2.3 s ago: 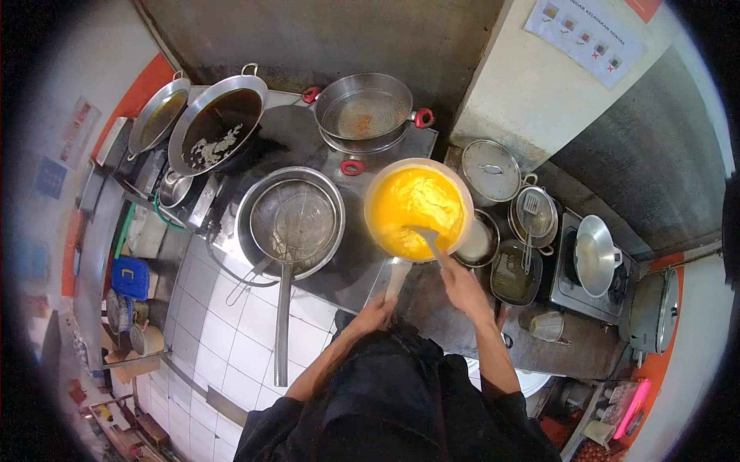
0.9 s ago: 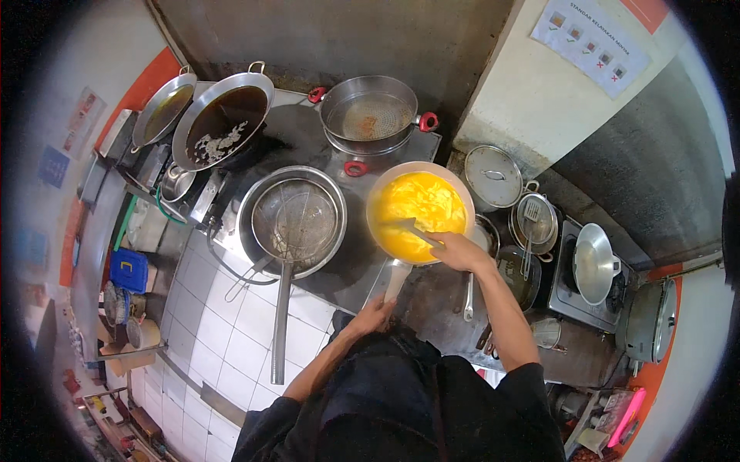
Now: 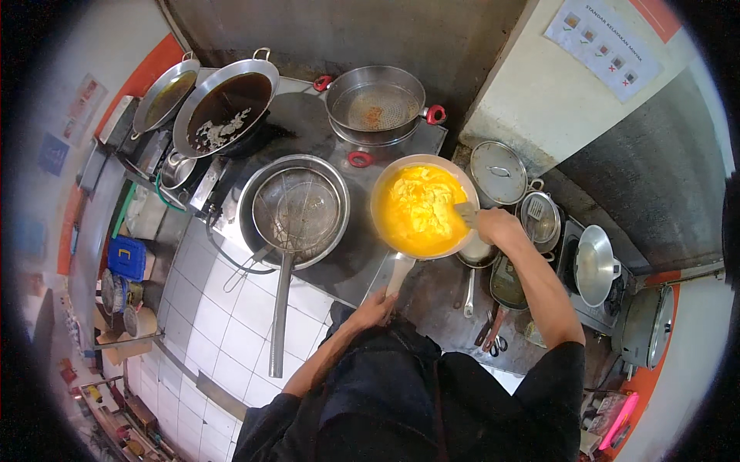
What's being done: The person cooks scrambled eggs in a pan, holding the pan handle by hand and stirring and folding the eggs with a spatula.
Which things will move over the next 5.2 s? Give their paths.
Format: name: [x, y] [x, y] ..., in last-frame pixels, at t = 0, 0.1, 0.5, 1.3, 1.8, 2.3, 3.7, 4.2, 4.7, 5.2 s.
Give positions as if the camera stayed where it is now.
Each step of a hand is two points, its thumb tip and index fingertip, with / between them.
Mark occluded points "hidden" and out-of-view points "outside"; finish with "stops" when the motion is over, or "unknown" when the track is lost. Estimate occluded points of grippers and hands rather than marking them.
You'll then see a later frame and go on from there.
gray slotted spatula: [472, 216] [466, 223] [452, 241] [406, 234] [423, 208] [455, 210] [444, 238] [426, 203] [422, 240] [446, 227]
right hand: [484, 226]/[485, 227] [476, 230]/[477, 229] [472, 244]/[480, 249] [418, 241]/[418, 252] [437, 222]/[429, 225] [462, 238]/[460, 234] [453, 256]/[451, 247] [432, 224]/[430, 214] [433, 256]/[428, 242] [451, 248]/[451, 232]

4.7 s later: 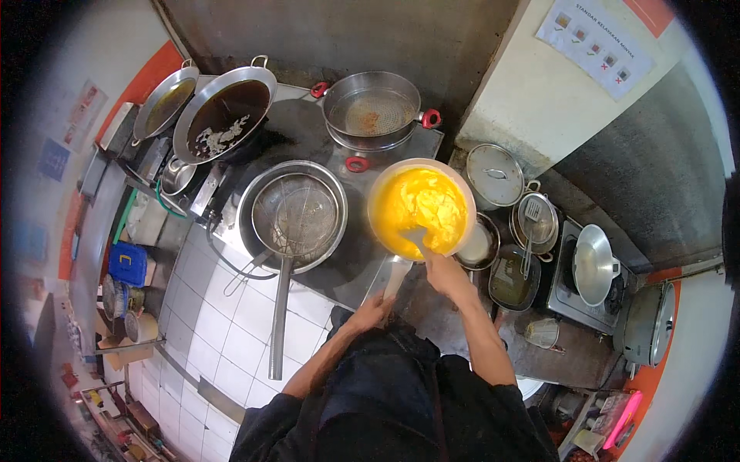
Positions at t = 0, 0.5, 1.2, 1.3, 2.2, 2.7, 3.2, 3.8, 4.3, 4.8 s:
gray slotted spatula: [419, 243] [442, 229] [410, 231] [414, 239] [408, 218] [445, 247] [430, 208] [442, 243] [432, 207] [433, 245]
right hand: [429, 258]/[425, 245] [448, 250]/[447, 234] [421, 253]/[414, 231] [426, 262]/[422, 248] [418, 239]/[413, 225] [456, 268]/[452, 253] [435, 227]/[435, 213] [454, 268]/[448, 248] [439, 224]/[435, 208] [448, 268]/[444, 250]

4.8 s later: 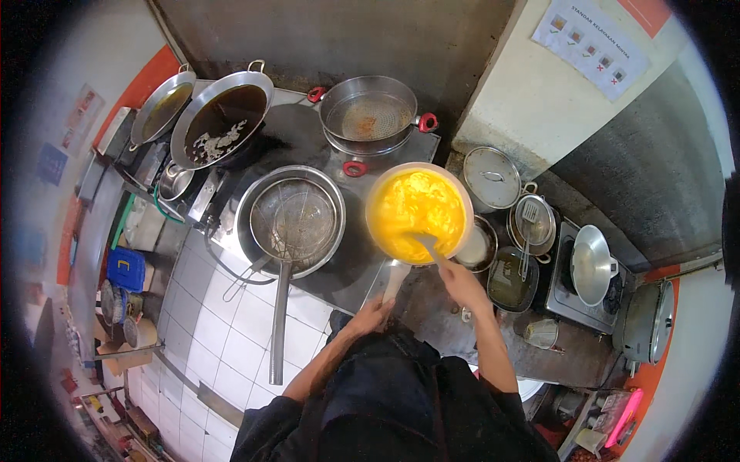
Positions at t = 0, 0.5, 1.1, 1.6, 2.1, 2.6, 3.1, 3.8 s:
gray slotted spatula: [431, 248] [469, 217] [421, 197] [413, 241] [474, 215] [424, 194] [416, 241] [427, 226]
left hand: [393, 300]/[394, 305] [393, 299]/[394, 303] [391, 301]/[393, 303] [392, 302]/[394, 296] [392, 300]/[393, 296] [392, 301]/[393, 300] [393, 300]/[395, 301] [371, 329]/[367, 328]
right hand: [447, 272]/[443, 253] [475, 229]/[476, 221] [432, 209]/[429, 203] [431, 259]/[423, 244] [478, 229]/[477, 217] [439, 212]/[435, 202] [436, 259]/[422, 242] [438, 248]/[437, 231]

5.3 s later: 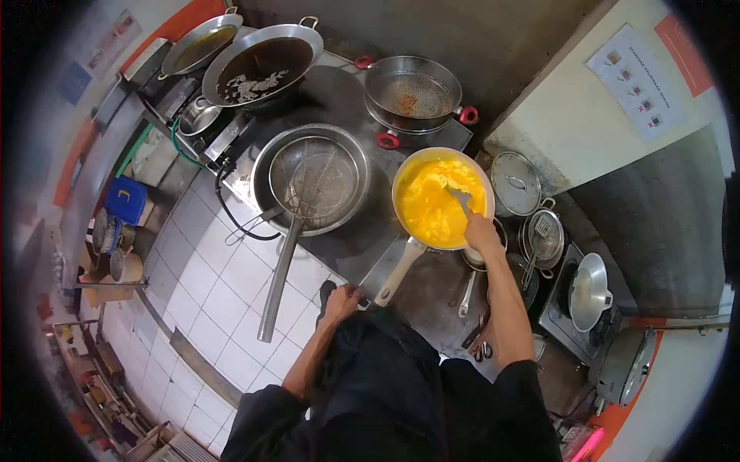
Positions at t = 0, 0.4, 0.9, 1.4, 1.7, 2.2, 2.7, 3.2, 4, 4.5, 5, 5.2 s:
gray slotted spatula: [464, 203] [445, 242] [441, 194] [456, 230] [449, 229] [407, 214] [451, 188] [485, 199] [447, 197] [483, 183] [466, 234] [444, 238]
left hand: [360, 291]/[357, 291] [362, 292]/[359, 292] [370, 278]/[367, 279] [389, 283]/[385, 277] [389, 284]/[384, 277] [388, 285]/[386, 278] [387, 285]/[386, 278] [387, 286]/[385, 279] [389, 285]/[386, 277] [396, 284]/[393, 277] stops
right hand: [469, 222]/[467, 211] [458, 262]/[452, 248] [445, 219]/[444, 206] [465, 254]/[462, 236] [465, 263]/[462, 248] [414, 239]/[412, 224] [454, 208]/[452, 202] [489, 221]/[490, 213] [471, 213]/[459, 200] [498, 196]/[499, 196] [485, 230]/[494, 236] [469, 231]/[479, 238]

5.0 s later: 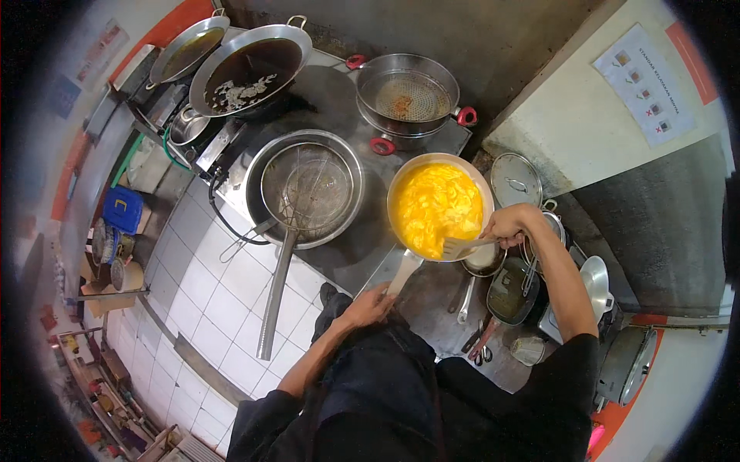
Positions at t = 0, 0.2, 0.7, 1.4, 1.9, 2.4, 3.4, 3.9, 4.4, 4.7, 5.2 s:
gray slotted spatula: [467, 245] [444, 251] [448, 224] [416, 210] [457, 203] [484, 225] [434, 239] [446, 265] [445, 220] [437, 203] [438, 252]
right hand: [487, 242]/[496, 247] [470, 243]/[480, 250] [473, 231]/[465, 236] [430, 222]/[423, 221] [466, 220]/[457, 220] [486, 251]/[488, 239] [447, 263]/[441, 237] [459, 299]/[458, 281] [454, 250]/[451, 231] [442, 232]/[441, 219] [448, 280]/[446, 269]

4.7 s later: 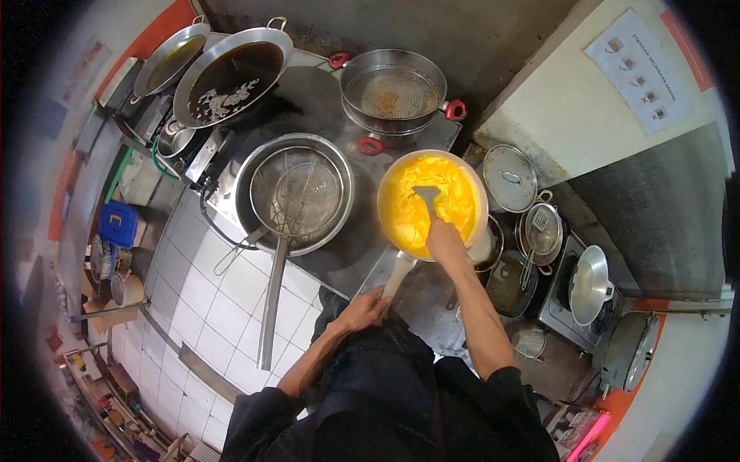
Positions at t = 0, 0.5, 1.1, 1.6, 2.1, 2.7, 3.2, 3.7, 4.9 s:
gray slotted spatula: [429, 202] [432, 253] [431, 203] [445, 243] [468, 196] [431, 228] [484, 191] [482, 232] [453, 239]
right hand: [435, 231]/[434, 218] [443, 280]/[441, 269] [435, 232]/[434, 220] [457, 274]/[456, 254] [478, 217]/[477, 207] [451, 245]/[442, 228] [492, 209]/[488, 199] [499, 241]/[496, 241] [479, 274]/[470, 246]

